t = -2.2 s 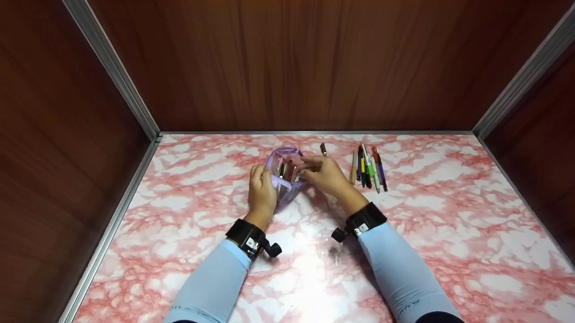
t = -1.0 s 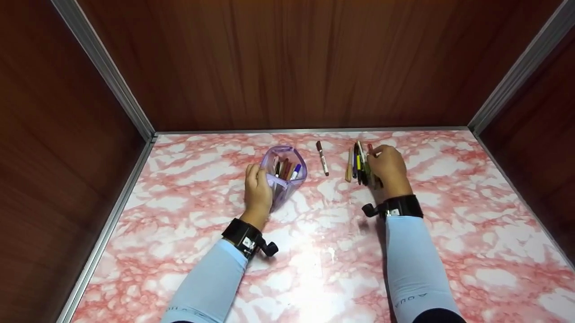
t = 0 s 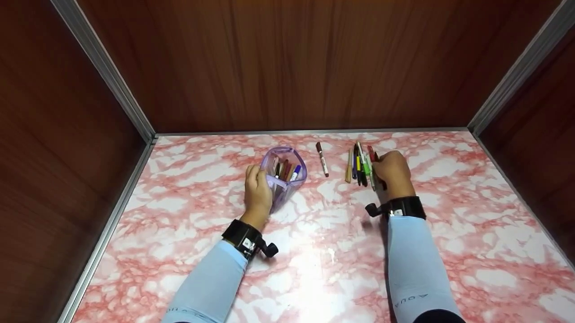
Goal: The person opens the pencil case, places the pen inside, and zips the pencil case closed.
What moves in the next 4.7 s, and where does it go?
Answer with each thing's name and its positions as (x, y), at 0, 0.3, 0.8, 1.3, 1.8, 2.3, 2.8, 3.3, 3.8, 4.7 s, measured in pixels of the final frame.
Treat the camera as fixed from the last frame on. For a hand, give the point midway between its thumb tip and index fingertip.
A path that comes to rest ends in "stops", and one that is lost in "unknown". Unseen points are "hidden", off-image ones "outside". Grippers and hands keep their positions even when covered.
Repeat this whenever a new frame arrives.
purple pen with dark cap: hidden hidden (375, 152) (337, 152) (301, 162) hidden hidden hidden hidden hidden
right hand: (378, 163) (378, 163) (379, 142) (350, 135) (312, 150) (298, 161) (323, 152) (365, 142) (379, 151) (375, 163)

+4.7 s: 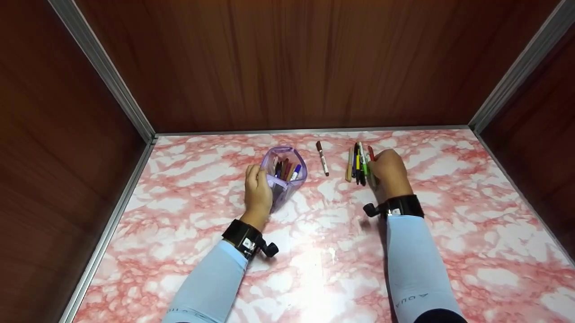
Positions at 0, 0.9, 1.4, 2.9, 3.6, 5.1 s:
red-capped pen: (372, 156) (372, 154) (346, 143) (278, 168) stops
right hand: (375, 162) (374, 152) (355, 131) (304, 164) (355, 148) (376, 164)

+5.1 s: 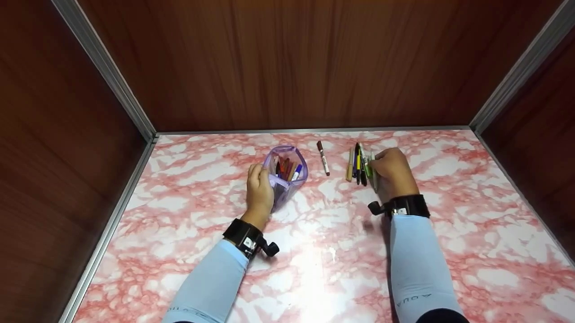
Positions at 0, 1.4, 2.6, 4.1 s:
pale green pen: (374, 171) (309, 163) (286, 169) (286, 169)
right hand: (376, 164) (325, 146) (329, 152) (371, 155)

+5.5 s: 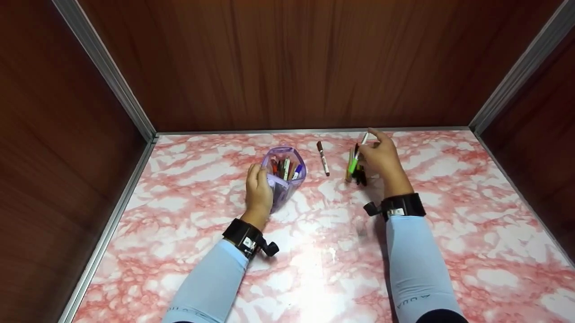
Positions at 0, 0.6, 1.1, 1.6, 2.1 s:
white pen with bright green cap: (358, 153) (338, 145) (311, 153) (289, 168) (285, 172)
right hand: (369, 135) (352, 132) (327, 141) (298, 160) (305, 164)

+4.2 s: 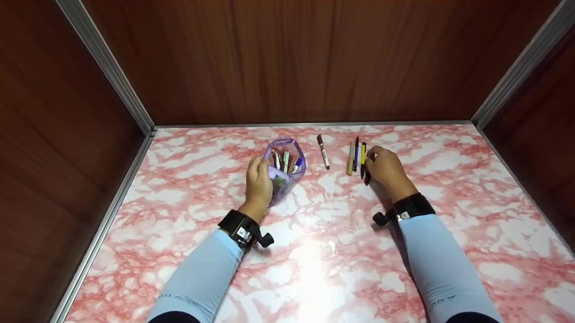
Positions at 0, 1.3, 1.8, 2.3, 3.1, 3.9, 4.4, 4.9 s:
black pen: (369, 167) (358, 148) (328, 143) (302, 154) (286, 165) hidden hidden hidden
right hand: (372, 154) (371, 131) (345, 128) (316, 140) (295, 159) (358, 142) (363, 148) (365, 153)

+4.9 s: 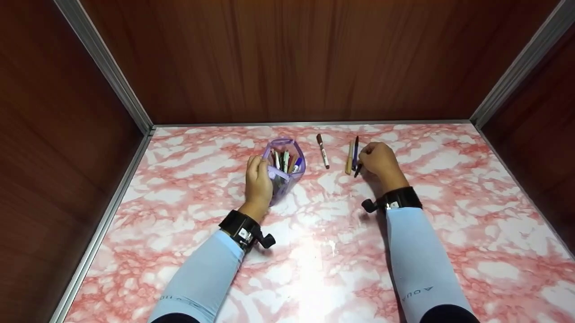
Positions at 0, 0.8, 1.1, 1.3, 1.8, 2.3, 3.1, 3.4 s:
yellow and black pen: (361, 162) (370, 166) (372, 164) (372, 161) (362, 147) (334, 140) (296, 161) (288, 165)
right hand: (365, 152) (376, 146) (379, 142) (381, 139) (376, 128) (352, 123) (305, 150) (298, 161)

